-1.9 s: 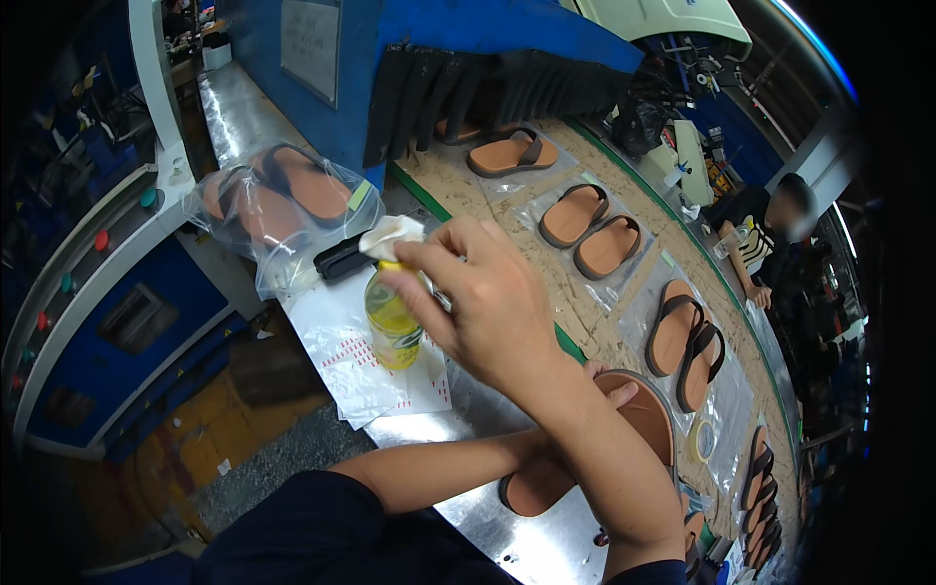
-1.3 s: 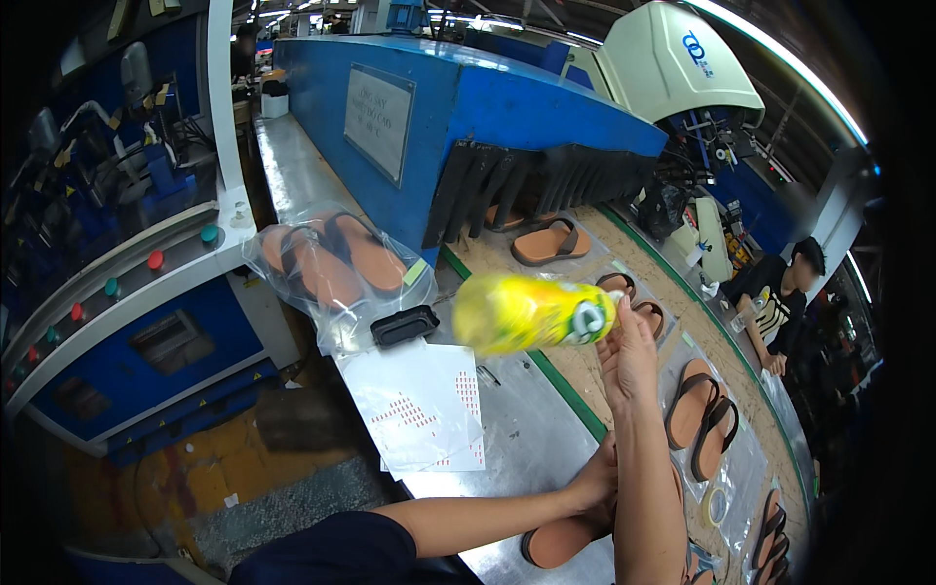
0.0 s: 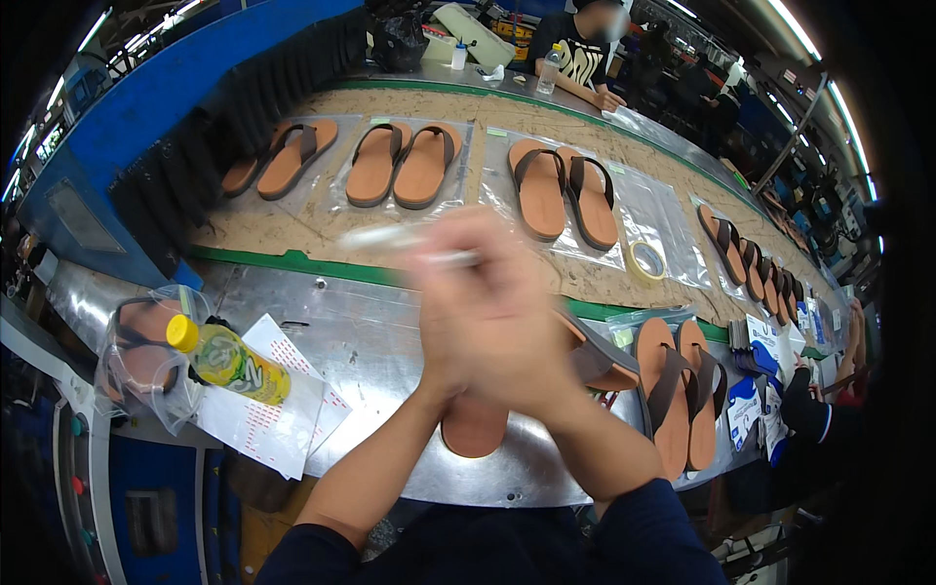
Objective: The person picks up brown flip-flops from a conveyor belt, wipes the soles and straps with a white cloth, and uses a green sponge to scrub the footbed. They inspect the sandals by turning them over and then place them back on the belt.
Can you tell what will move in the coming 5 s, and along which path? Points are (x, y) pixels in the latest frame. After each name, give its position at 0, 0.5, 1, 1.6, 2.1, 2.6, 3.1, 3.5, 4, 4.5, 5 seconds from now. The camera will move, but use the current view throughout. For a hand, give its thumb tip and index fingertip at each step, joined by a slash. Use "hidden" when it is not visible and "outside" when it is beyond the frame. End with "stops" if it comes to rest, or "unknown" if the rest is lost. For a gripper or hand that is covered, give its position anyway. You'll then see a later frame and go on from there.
small white cloth: (380, 237) (563, 354) (555, 348) (572, 348) (619, 349) (568, 380) (583, 333) (543, 363) (450, 407) (454, 380) (452, 368)
brown flip-flop: (588, 355) (532, 345) (522, 343) (524, 343) (551, 388) (528, 382) stops
brown flip-flop: (475, 417) (475, 417) (475, 417) (475, 417) (475, 417) (461, 342) (430, 256) (450, 291) (400, 287) (376, 274) (386, 275)
left hand: (478, 298)/(462, 282) (510, 338)/(478, 303) (516, 350)/(483, 311) (512, 347)/(475, 309) (538, 280)/(523, 253) (421, 328)/(428, 312) (347, 280)/(418, 251) (401, 289)/(452, 269) (369, 289)/(396, 250) (326, 297)/(364, 260) (341, 306)/(371, 271)
right hand: (412, 268)/(415, 264) (552, 369)/(569, 352) (545, 361)/(557, 343) (557, 357)/(569, 345) (618, 359)/(614, 347) (571, 376)/(566, 372) (586, 332)/(582, 329) (548, 362)/(550, 355) (443, 417)/(453, 398) (451, 390)/(461, 373) (459, 377)/(465, 366)

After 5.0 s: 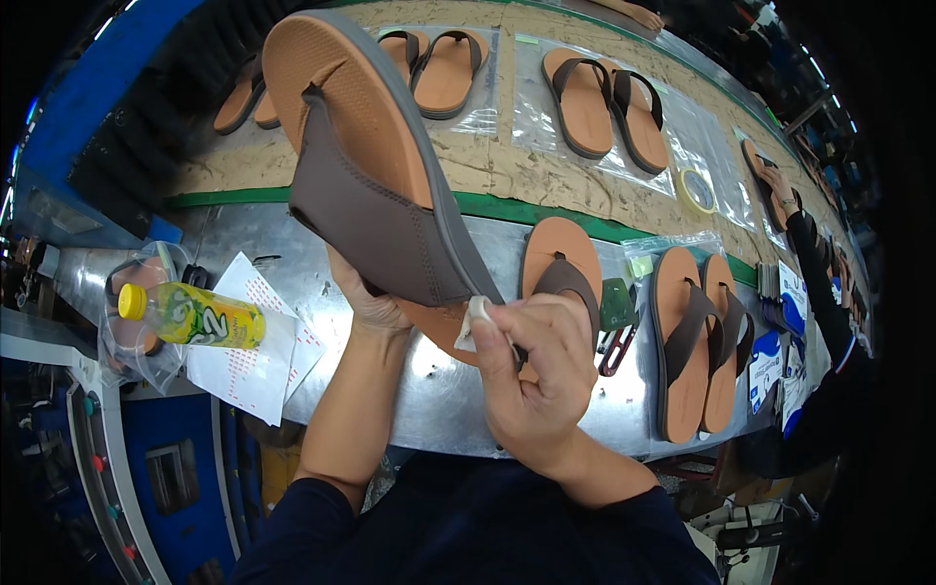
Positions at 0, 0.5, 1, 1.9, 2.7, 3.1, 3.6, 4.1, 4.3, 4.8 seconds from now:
small white cloth: (475, 320) (470, 387) (486, 373) (581, 254) (453, 289) (456, 276) (373, 241) (238, 329) stops
brown flip-flop: (563, 292) (563, 292) (563, 292) (563, 292) (563, 292) (563, 292) (563, 292) (563, 292) (563, 292) (663, 138)
brown flip-flop: (383, 197) (371, 204) (357, 210) (400, 195) (426, 173) (444, 169) (366, 190) (308, 196) (325, 180) (386, 222)
left hand: (333, 238)/(370, 191) (330, 215)/(370, 173) (340, 214)/(377, 170) (377, 185)/(405, 158) (422, 236)/(399, 158) (423, 258)/(417, 168) (340, 282)/(420, 195) (347, 198)/(407, 175) (364, 198)/(414, 168) (425, 198)/(431, 156)
right hand: (484, 332)/(492, 320) (477, 383)/(477, 374) (475, 381)/(487, 363) (596, 254)/(592, 245) (459, 300)/(468, 280) (472, 281)/(479, 262) (407, 217)/(396, 202) (505, 202)/(514, 156) (558, 346)/(588, 286) (616, 237)/(597, 246)

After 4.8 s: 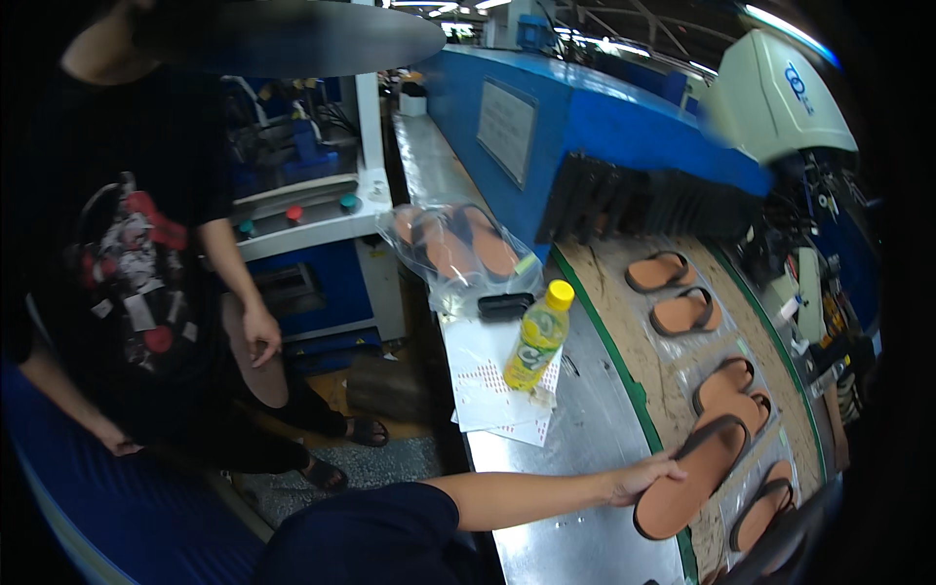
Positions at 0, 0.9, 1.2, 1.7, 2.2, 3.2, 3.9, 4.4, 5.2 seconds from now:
small white cloth: (543, 396) (543, 396) (543, 396) (543, 396) (543, 396) (543, 396) (639, 477) (686, 443) (690, 464)
brown flip-flop: (782, 541) (702, 568) (705, 572) (693, 547) (687, 545) (672, 495) stops
brown flip-flop: (693, 475) (692, 524) (696, 525) (676, 511) (674, 508) (662, 410) (662, 393) (671, 400) (674, 403)
left hand: (686, 471)/(700, 450) (684, 517)/(694, 531) (689, 519)/(697, 535) (664, 510)/(660, 525) (661, 509)/(659, 524) (652, 419)/(658, 443) (653, 408)/(672, 403) (657, 427)/(673, 436) (659, 445)/(670, 433)
right hand: (716, 571)/(701, 569) (671, 564)/(660, 554) (669, 569)/(656, 555) (670, 552)/(659, 534) (661, 546)/(656, 533) (586, 433)/(594, 412) (635, 476)/(642, 485) (675, 444)/(686, 445) (691, 440)/(700, 442)

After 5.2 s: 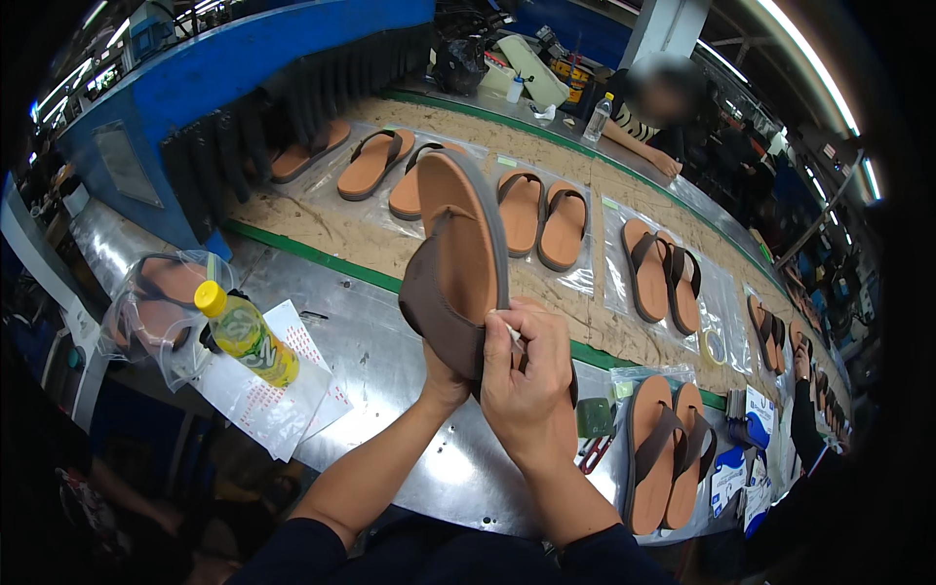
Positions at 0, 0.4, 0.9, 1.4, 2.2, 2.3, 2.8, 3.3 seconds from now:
small white cloth: (515, 335) (526, 287) (566, 331) (500, 300) (468, 275) (357, 325) (314, 364) (314, 364)
brown flip-flop: (567, 409) (567, 409) (567, 409) (567, 409) (567, 409) (567, 409) (567, 409) (531, 361)
brown flip-flop: (459, 275) (476, 283) (467, 288) (462, 280) (465, 268) (462, 280) (421, 285) (408, 299)
left hand: (477, 325)/(482, 301) (484, 329)/(488, 304) (472, 337)/(492, 309) (483, 328)/(482, 308) (466, 320)/(481, 301) (462, 317)/(486, 300) (431, 300)/(462, 280) (422, 304)/(463, 296)
right hand: (495, 309)/(508, 304) (520, 294)/(528, 290) (556, 305)/(566, 312) (492, 313)/(507, 301) (462, 293)/(475, 276) (376, 338)/(378, 319) (445, 378)/(450, 360) (518, 390)/(533, 376)

